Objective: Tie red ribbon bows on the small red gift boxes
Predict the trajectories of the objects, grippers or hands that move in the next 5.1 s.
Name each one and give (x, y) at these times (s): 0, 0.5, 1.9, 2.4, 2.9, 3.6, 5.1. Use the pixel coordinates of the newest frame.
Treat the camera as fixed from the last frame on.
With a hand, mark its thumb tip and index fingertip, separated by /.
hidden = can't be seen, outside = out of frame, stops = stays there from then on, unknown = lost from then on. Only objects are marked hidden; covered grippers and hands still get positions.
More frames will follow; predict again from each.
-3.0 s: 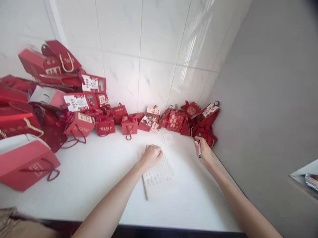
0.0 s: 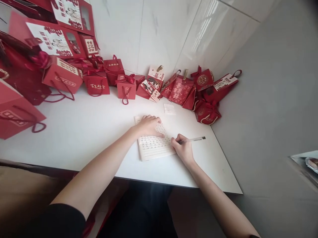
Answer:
black-capped pen: (190, 140) (188, 139) (209, 117) (207, 125) (198, 128) (186, 133) (194, 133)
red gift box with ribbon bow: (207, 112) (207, 112) (200, 114) (167, 122) (171, 121) (166, 123) (170, 124)
left hand: (164, 138)/(160, 124) (164, 138)/(160, 124) (158, 128)/(158, 125) (170, 115)/(168, 106) (169, 117)/(167, 110) (163, 109)/(159, 109) (169, 115)/(164, 118)
right hand: (172, 139)/(177, 146) (172, 140)/(178, 146) (198, 114)/(211, 113) (197, 110)/(193, 119) unknown

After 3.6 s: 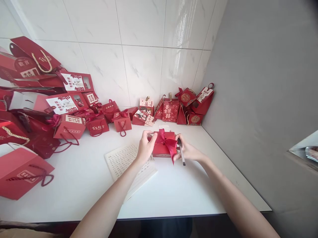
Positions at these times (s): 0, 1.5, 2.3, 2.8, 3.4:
black-capped pen: (181, 151) (187, 151) (190, 147) (188, 143) (175, 157)
red gift box with ribbon bow: (164, 145) (168, 145) (168, 146) (166, 146) (170, 137)
left hand: (156, 134)/(153, 135) (161, 138)/(157, 142) (157, 137)/(156, 136) (156, 137)/(154, 136) (164, 153)/(166, 150)
right hand: (172, 160)/(178, 143) (175, 153)/(179, 139) (177, 137)/(181, 141) (175, 140)/(181, 141) (172, 147)/(182, 144)

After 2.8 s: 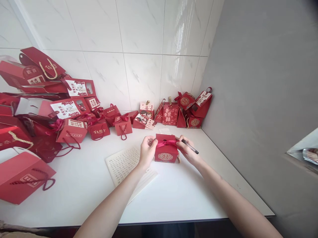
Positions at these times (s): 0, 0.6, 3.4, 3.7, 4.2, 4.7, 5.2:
black-capped pen: (188, 145) (176, 160) (170, 146) (171, 151) (176, 157) (177, 157) (188, 147)
red gift box with ribbon bow: (166, 149) (170, 140) hidden hidden hidden hidden hidden
left hand: (156, 140)/(154, 139) (164, 156)/(166, 153) (119, 153)/(116, 153) (151, 160)/(147, 157) (151, 166)/(144, 165) stops
right hand: (175, 143)/(181, 144) (172, 150)/(181, 147) (155, 149)/(155, 159) (153, 154)/(159, 159) (154, 161)/(161, 164) (155, 162)/(162, 164) (165, 145)/(171, 152)

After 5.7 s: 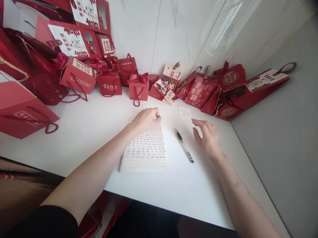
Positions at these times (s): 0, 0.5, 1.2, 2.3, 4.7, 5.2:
red gift box with ribbon bow: (231, 77) (231, 77) (224, 78) (173, 128) (188, 132) (188, 132)
left hand: (159, 119)/(157, 120) (159, 118)/(157, 124) (156, 119)/(155, 125) (166, 105)/(174, 109) unknown
right hand: (196, 129)/(191, 123) (236, 96)/(241, 92) (218, 87)/(230, 70) (177, 143)/(199, 120) unknown

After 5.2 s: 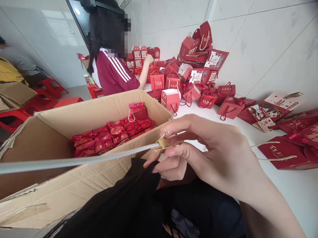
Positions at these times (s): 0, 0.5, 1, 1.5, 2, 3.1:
gold binder clip: (163, 143) (187, 130) (181, 140) (184, 138) (200, 120) (192, 109)
right hand: (175, 144)/(160, 137) (192, 134)/(186, 125) (183, 143)/(183, 138) (186, 138)/(185, 134) (198, 125)/(199, 118) (193, 108)/(194, 105)

